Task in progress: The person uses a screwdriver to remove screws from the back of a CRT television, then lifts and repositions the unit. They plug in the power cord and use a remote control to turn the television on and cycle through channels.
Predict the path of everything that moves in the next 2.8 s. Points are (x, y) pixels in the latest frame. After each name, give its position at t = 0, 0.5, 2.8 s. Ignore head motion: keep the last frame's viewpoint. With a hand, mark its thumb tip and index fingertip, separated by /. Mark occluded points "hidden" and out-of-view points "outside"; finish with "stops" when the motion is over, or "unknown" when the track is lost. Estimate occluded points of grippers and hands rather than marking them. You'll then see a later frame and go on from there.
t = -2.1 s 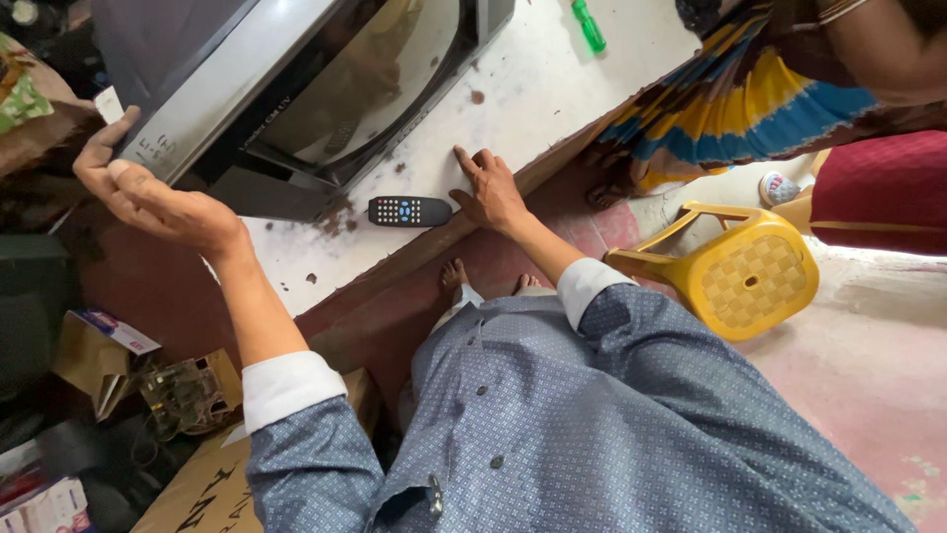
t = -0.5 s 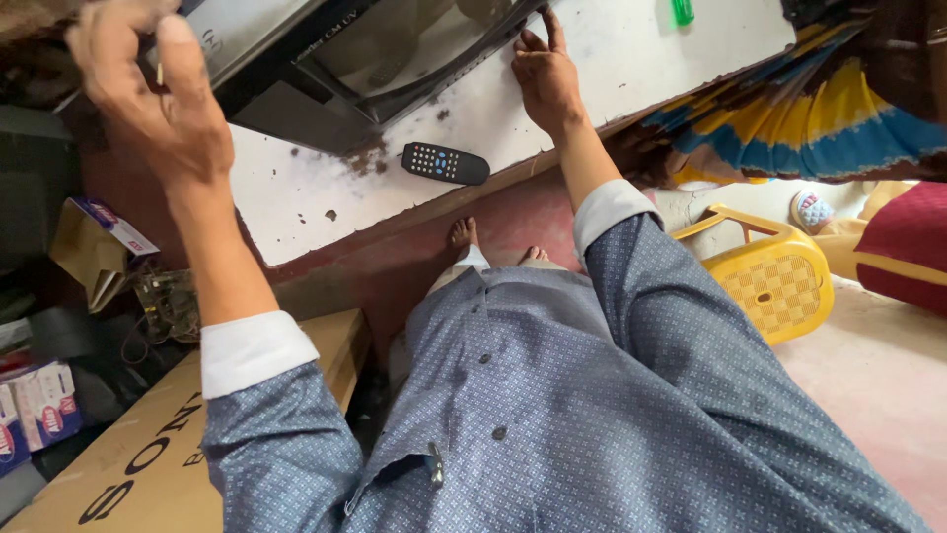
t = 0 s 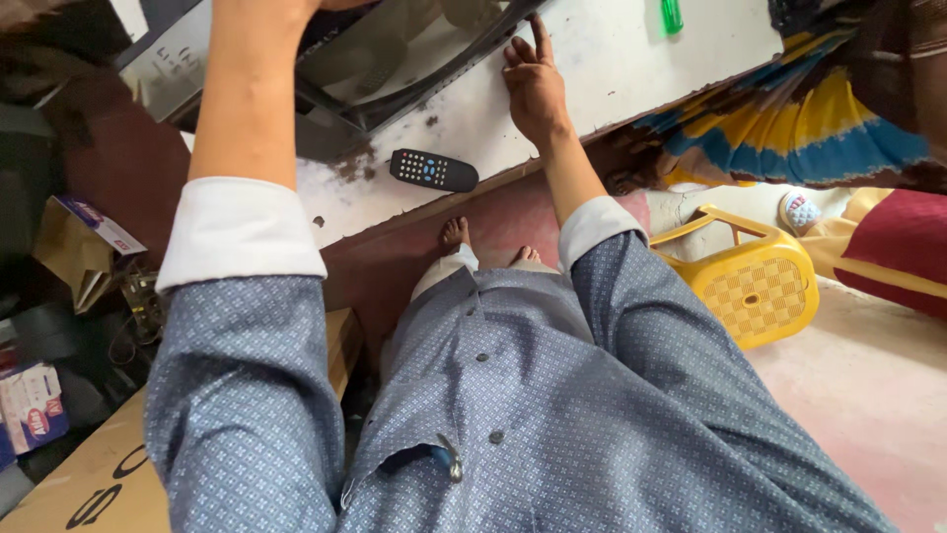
right hand: (506, 68)/outside (499, 94)/(526, 24) (487, 78)/(520, 24)

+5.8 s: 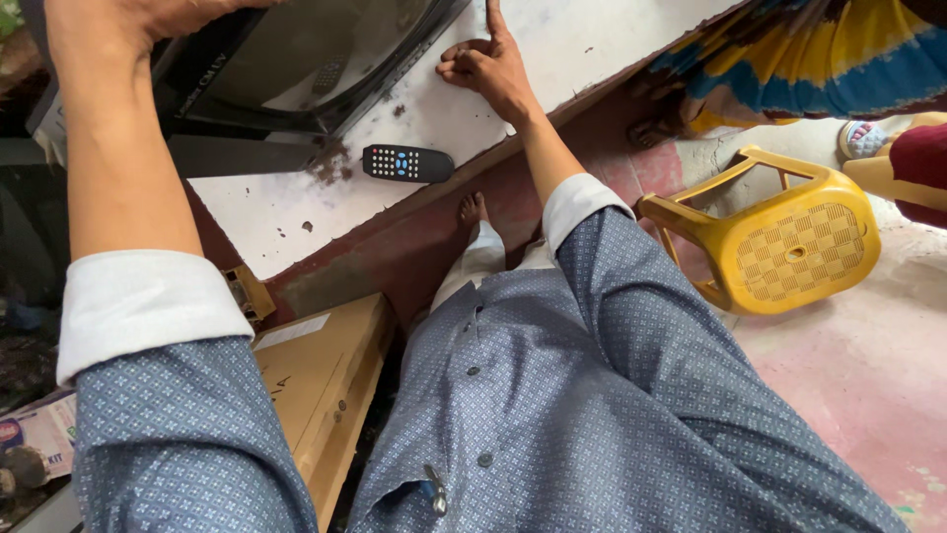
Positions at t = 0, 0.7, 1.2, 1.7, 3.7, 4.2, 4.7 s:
right hand: (457, 48)/outside (462, 52)/outside (457, 57)/outside (446, 54)/outside (453, 37)/(451, 7) (381, 68)/(387, 63) (361, 90)/(362, 86)

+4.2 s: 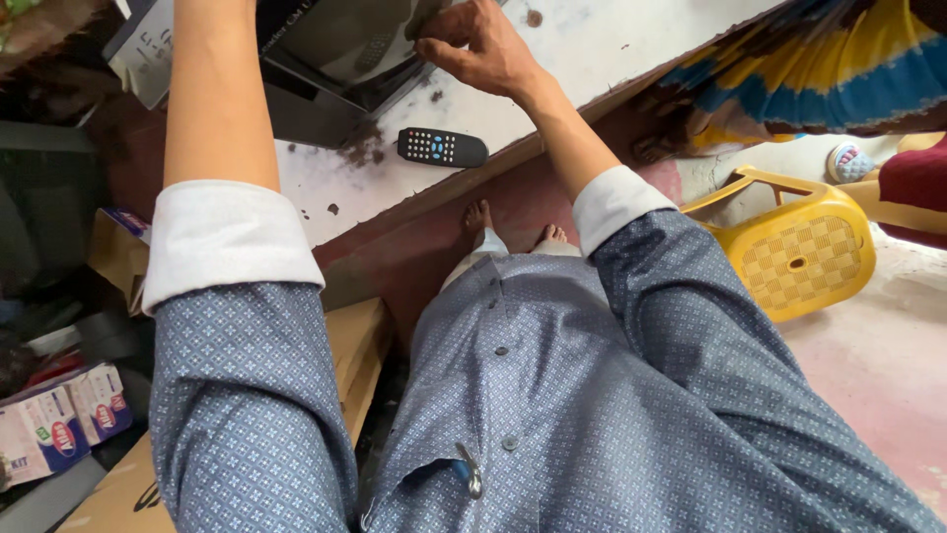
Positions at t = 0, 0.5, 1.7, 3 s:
right hand: (422, 49)/(426, 47) (402, 68)/(401, 66) (387, 68)/(392, 74) (501, 137)/(517, 141)

